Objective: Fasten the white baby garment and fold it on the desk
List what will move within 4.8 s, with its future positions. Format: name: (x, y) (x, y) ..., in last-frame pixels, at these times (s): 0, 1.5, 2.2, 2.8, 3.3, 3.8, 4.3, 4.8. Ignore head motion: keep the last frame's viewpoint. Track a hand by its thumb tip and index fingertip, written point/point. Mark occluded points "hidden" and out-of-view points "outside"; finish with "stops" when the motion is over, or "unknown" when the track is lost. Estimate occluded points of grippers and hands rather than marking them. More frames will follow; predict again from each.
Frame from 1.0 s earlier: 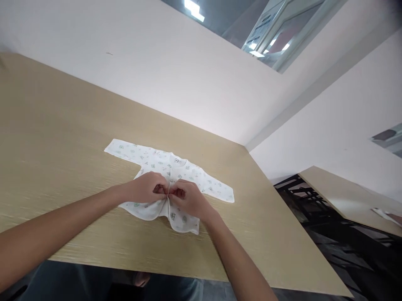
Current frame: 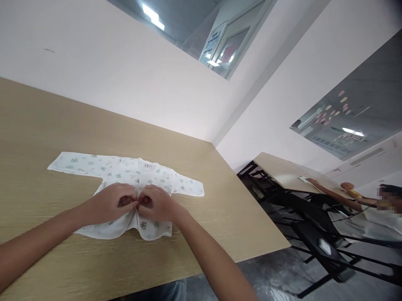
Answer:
left hand: (136, 202)/(129, 206) (131, 204)/(128, 206) (131, 201)/(128, 201) (132, 214)/(115, 207) (130, 224)/(116, 210) (134, 212)/(115, 207) (132, 203)/(113, 203) (131, 202)/(114, 204)
right hand: (140, 207)/(147, 205) (141, 200)/(145, 203) (141, 210)/(150, 211) (149, 235)/(157, 235) (159, 227)/(164, 228) (152, 189)/(159, 195) stops

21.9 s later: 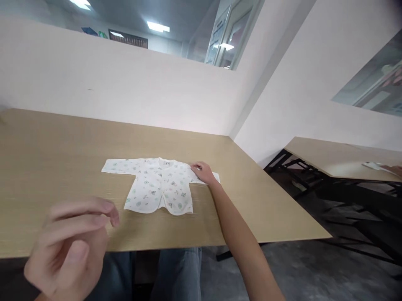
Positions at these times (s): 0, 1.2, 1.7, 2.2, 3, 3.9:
white patterned baby shirt: (160, 184) (156, 155) (147, 167) (155, 176) (156, 174) (145, 174)
left hand: (90, 235)/(108, 219) (109, 131)/(108, 133) (94, 159)/(95, 159) (98, 164)/(96, 170) (99, 164)/(99, 153) (137, 162)/(139, 162)
right hand: (192, 167)/(191, 168) (214, 147)/(213, 148) (213, 164)/(212, 164) (206, 175)/(207, 174) (209, 175)/(207, 171) (155, 167)/(156, 164)

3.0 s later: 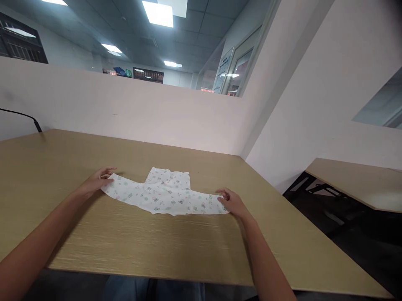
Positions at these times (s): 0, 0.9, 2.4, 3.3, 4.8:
white patterned baby shirt: (167, 193) (156, 192) (158, 202) (157, 199) (153, 194)
left hand: (116, 179)/(116, 169) (148, 179)/(150, 179) (150, 183)/(151, 177) (150, 178)/(154, 178) (145, 209)/(143, 203)
right hand: (219, 198)/(218, 193) (166, 186)/(167, 182) (188, 186)/(190, 188) (190, 178)/(190, 177) (176, 207)/(181, 206)

